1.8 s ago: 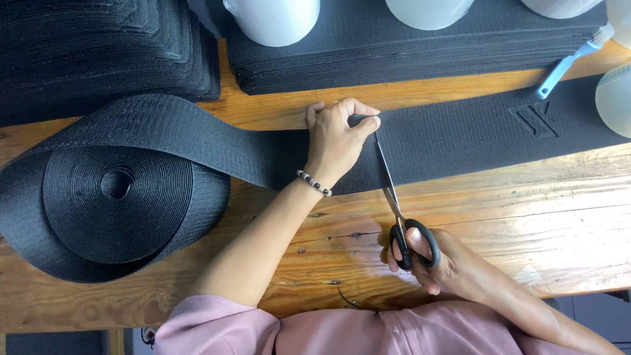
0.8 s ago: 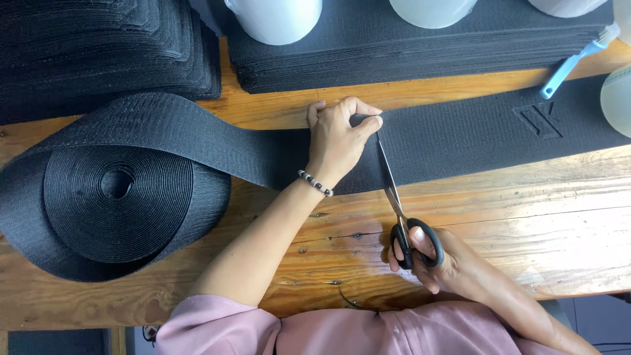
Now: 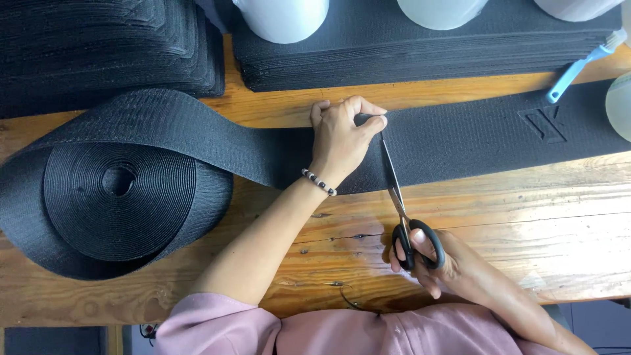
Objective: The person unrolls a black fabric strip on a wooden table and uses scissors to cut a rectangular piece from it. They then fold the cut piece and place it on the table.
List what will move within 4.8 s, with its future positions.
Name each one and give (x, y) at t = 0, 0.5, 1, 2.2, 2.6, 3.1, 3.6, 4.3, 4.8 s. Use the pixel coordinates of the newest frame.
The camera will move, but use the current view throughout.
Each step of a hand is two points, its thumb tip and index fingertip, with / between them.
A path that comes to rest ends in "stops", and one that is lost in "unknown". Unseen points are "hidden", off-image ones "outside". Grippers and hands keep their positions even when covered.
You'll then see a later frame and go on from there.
right hand: (416, 231)/(400, 262) (414, 229)/(400, 260) (413, 230)/(402, 265) (418, 231)/(407, 263) (417, 231)/(400, 261) (406, 217)/(394, 258) (418, 222)/(399, 253) (412, 225)/(400, 256) (406, 214)/(391, 259)

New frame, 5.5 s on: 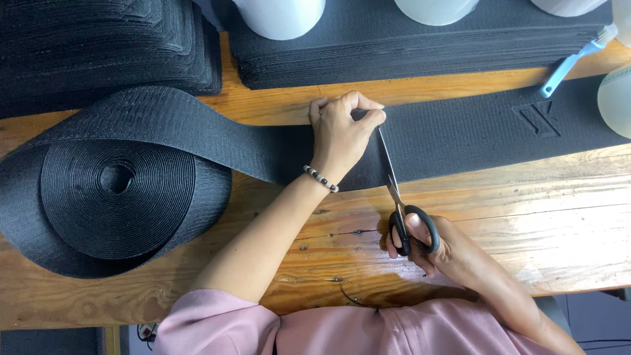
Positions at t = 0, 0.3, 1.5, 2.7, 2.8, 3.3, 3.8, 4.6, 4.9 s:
left hand: (383, 112)/(383, 110) (385, 112)/(383, 110) (381, 109)/(380, 109) (380, 109)/(380, 109) (379, 109)/(380, 108) (379, 107)/(379, 108) (381, 109)/(378, 108) (381, 108)/(372, 117) (379, 107)/(370, 118)

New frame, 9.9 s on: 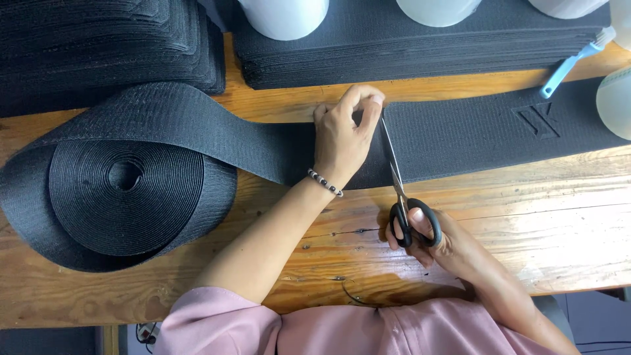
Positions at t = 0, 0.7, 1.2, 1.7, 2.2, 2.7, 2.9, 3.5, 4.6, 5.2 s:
left hand: (376, 98)/(379, 101) (372, 104)/(391, 102) (369, 104)/(390, 103) (368, 104)/(388, 103) (370, 104)/(389, 106) (370, 103)/(387, 109) stops

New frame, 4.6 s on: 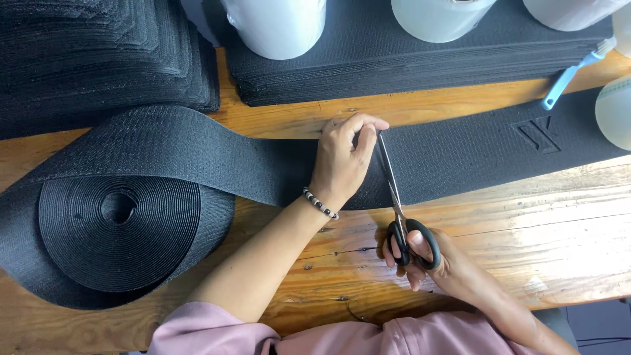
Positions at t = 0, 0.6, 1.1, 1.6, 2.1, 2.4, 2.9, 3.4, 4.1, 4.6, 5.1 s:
right hand: (415, 236)/(397, 259) (417, 235)/(397, 257) (417, 234)/(398, 257) (419, 232)/(399, 255) (417, 234)/(398, 257) (414, 235)/(399, 257) (416, 231)/(398, 254) (415, 233)/(398, 256) (415, 230)/(397, 254) (420, 223)/(400, 253) (413, 225)/(395, 248)

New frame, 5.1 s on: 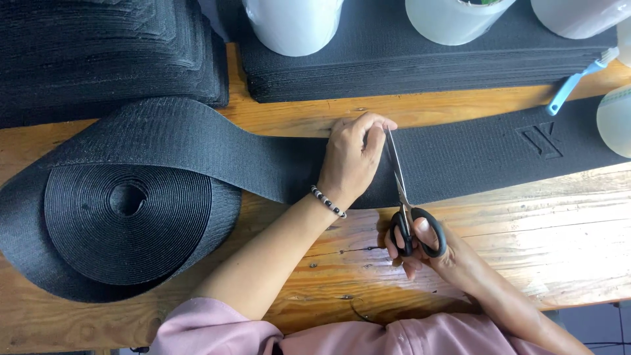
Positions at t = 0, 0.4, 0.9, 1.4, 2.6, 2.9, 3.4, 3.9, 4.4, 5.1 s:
left hand: (378, 123)/(394, 129) (377, 125)/(394, 131) (378, 124)/(394, 131) (379, 122)/(374, 131) (375, 119)/(370, 135) (376, 124)/(369, 138) (379, 127)/(374, 135) (379, 127)/(374, 137) (377, 126)/(372, 138) (375, 128)/(378, 127)
right hand: (423, 222)/(401, 246) (423, 225)/(405, 248) (422, 224)/(402, 247) (412, 214)/(391, 245) (408, 212)/(391, 245) stops

